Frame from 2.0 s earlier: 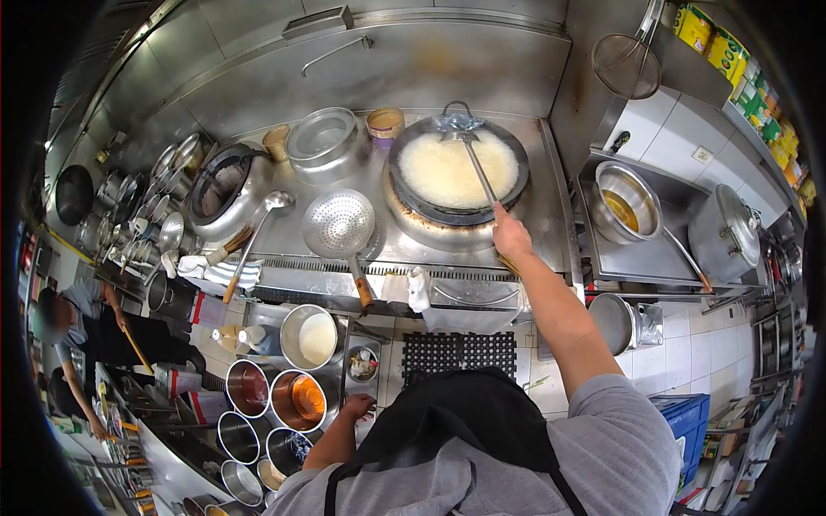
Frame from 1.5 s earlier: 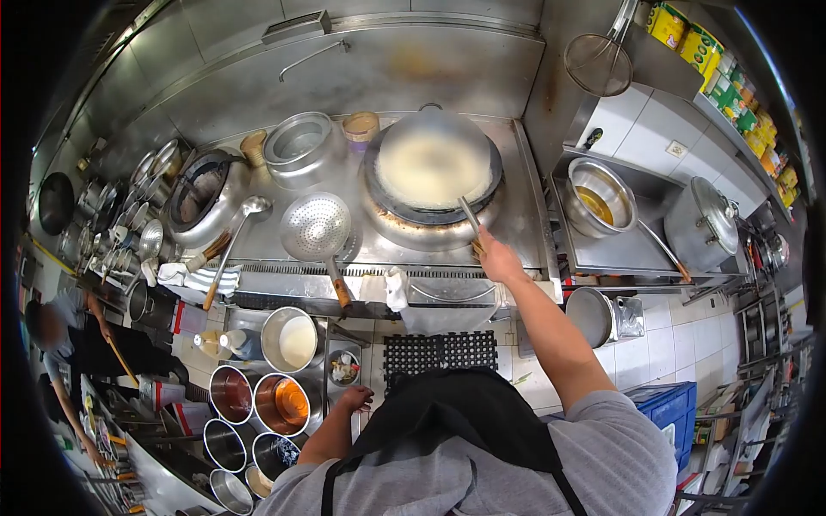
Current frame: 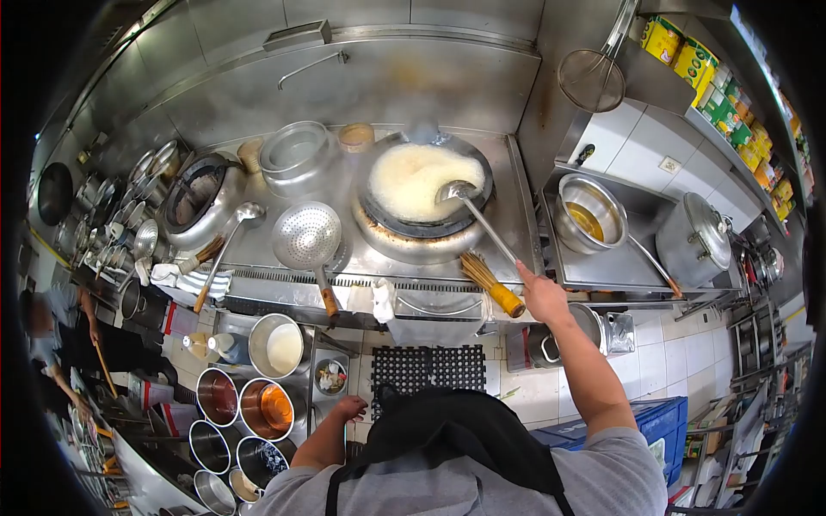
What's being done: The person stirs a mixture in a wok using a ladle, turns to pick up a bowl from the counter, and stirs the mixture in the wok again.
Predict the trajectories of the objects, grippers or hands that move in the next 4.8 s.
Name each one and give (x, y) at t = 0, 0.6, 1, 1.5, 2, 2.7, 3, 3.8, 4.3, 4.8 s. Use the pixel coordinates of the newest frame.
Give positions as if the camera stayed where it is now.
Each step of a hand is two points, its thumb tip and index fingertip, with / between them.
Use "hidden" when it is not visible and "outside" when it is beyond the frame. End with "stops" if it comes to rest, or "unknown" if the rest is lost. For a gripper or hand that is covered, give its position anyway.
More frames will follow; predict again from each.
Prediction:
long-handled steel ladle: (487, 228) (463, 196) (443, 174) (443, 199) (453, 223) (473, 243) (472, 242) (417, 197) (424, 187) (435, 208)
left hand: (366, 403)/(367, 406) (354, 413)/(356, 415) (346, 425)/(348, 424) (350, 397)/(352, 399) (356, 394)/(358, 396) (357, 395)/(359, 396) (349, 406)/(350, 407) stops
right hand: (529, 293)/(522, 265) (496, 253)/(489, 227) (466, 237)/(466, 210) (472, 261)/(471, 232) (493, 292)/(487, 261) (521, 316)/(516, 284) (528, 314)/(520, 281) (448, 260)/(449, 233) (442, 240)/(445, 214) (467, 265)/(465, 235)

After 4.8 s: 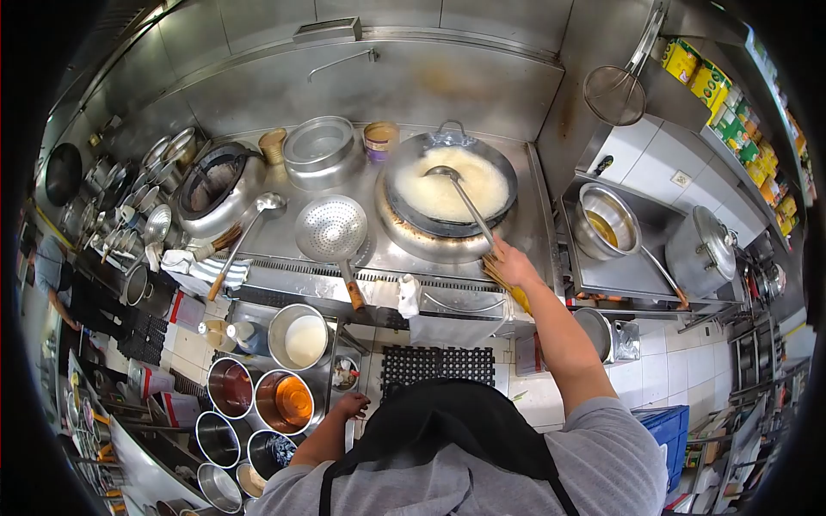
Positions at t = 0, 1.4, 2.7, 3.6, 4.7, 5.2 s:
long-handled steel ladle: (470, 206) (485, 227) (472, 211) (495, 232) (504, 210) (486, 184)
left hand: (368, 401)/(369, 402) (372, 408)/(373, 410) (372, 384)/(374, 387) (380, 381)/(380, 383) (362, 396)/(362, 398) (359, 400)/(360, 401)
right hand: (499, 263)/(497, 234) (528, 285)/(521, 254) (485, 250)/(486, 220) (529, 302)/(529, 267) (543, 274)/(536, 245) (513, 243)/(510, 215)

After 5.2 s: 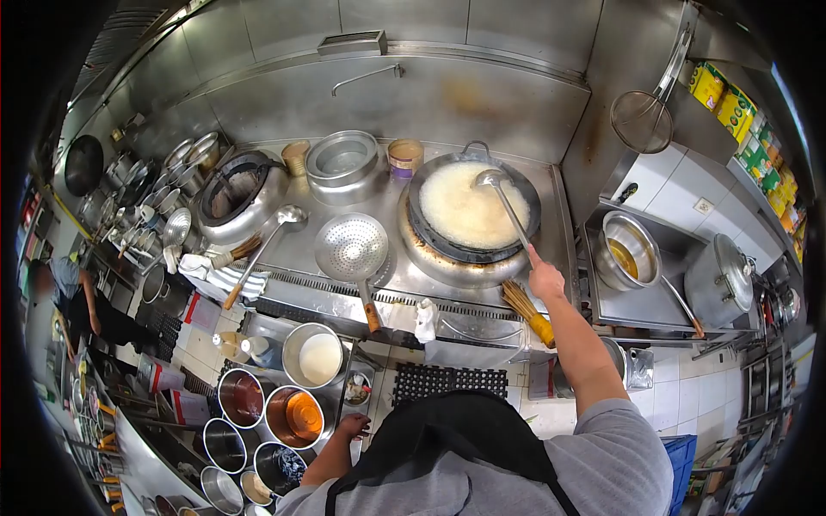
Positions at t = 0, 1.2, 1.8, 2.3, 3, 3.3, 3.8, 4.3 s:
long-handled steel ladle: (510, 213) (509, 247) (527, 261) (542, 264) (525, 279) (504, 258) (490, 229) (487, 209)
left hand: (369, 419)/(370, 420) (384, 412)/(384, 415) (390, 401)/(389, 404) (395, 405)/(394, 408) (393, 412)/(393, 415) (386, 410)/(386, 413) (374, 420)/(377, 422) (372, 421)/(373, 422)
right hand: (534, 274)/(532, 245) (539, 317)/(536, 285) (553, 333)/(549, 311) (562, 350)/(565, 319) (563, 355)/(563, 318) (541, 330)/(536, 293) (517, 291)/(515, 259) (513, 266)/(508, 235)

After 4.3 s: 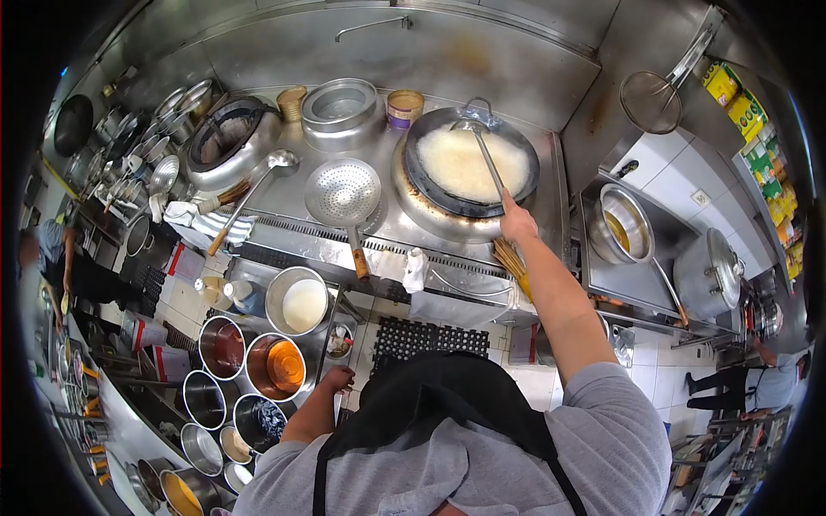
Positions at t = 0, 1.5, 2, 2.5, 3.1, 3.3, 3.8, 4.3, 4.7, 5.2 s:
long-handled steel ladle: (488, 160) (534, 231) (521, 230) (480, 206) (476, 214) (478, 228) (492, 254) (506, 263) (498, 245) (478, 206)
left hand: (354, 374)/(355, 375) (386, 394)/(392, 392) (369, 447)/(371, 445) (349, 456)/(351, 452) (342, 459)/(346, 455) (344, 448)/(348, 445) (342, 451)/(344, 450) (344, 452)/(346, 450) (345, 451)/(346, 449) (351, 450)/(354, 448)
right hand: (510, 220)/(507, 189) (567, 306)/(569, 273) (554, 297)/(560, 270) (503, 253)/(508, 228) (495, 264)/(496, 239) (497, 285)/(503, 255) (514, 318)/(523, 285) (538, 337)/(545, 306) (539, 318)/(543, 289) (510, 264)/(514, 238)

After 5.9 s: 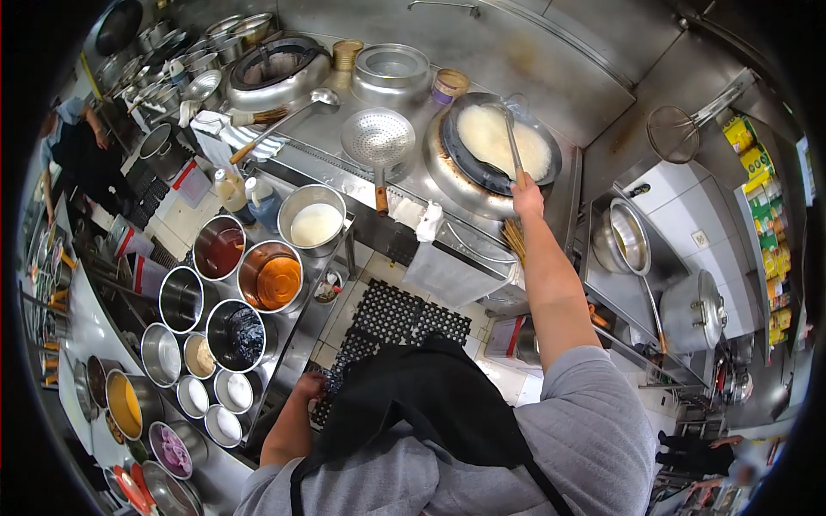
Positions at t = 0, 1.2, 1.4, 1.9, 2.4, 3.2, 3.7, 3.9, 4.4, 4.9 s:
long-handled steel ladle: (514, 144) (530, 206) (544, 211) (547, 203) (547, 177) (520, 172) (522, 196) (496, 158) hidden hidden
left hand: (325, 382)/(327, 379) (315, 380)/(319, 376) (312, 381)/(319, 377) (323, 373)/(323, 369) (328, 390)/(330, 383) (341, 389)/(346, 389) (359, 380)/(363, 378) (360, 392)/(363, 390) (337, 415)/(338, 414) outside
right hand: (515, 188)/(526, 172) (548, 267)/(558, 251) (568, 276)/(577, 256) (559, 263)/(569, 243) (554, 231)/(564, 212) (526, 228)/(536, 210) (533, 245)/(538, 225) (526, 246)/(532, 222) (521, 220)/(527, 199) (498, 223)/(501, 206)

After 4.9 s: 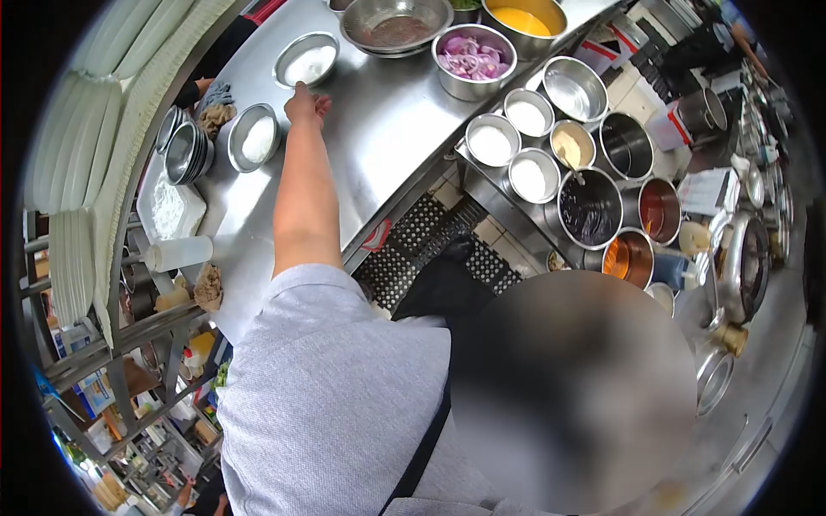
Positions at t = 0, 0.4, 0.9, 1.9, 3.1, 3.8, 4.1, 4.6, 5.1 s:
long-handled steel ladle: hidden hidden hidden (598, 494) (615, 498) (598, 495) (590, 497) (582, 512) (588, 498)
small steel bowl of white powder: (307, 61) (320, 76) (347, 99) hidden hidden hidden hidden hidden hidden
left hand: (305, 84)/(313, 91) (311, 101)/(311, 100) (334, 130)/(339, 134) (513, 263)/(510, 259) (474, 240)/(474, 233) (518, 273)/(523, 283) (554, 307)/(553, 317) (493, 259)/(496, 259) (531, 273)/(531, 272)
right hand: (572, 460)/(581, 463) (584, 435)/(592, 438) (583, 435)/(587, 438) (527, 500)/(544, 507) (582, 489)/(591, 495) (553, 491)/(568, 496) (541, 495)/(558, 501) (523, 510)/outside (537, 496)/(553, 500)

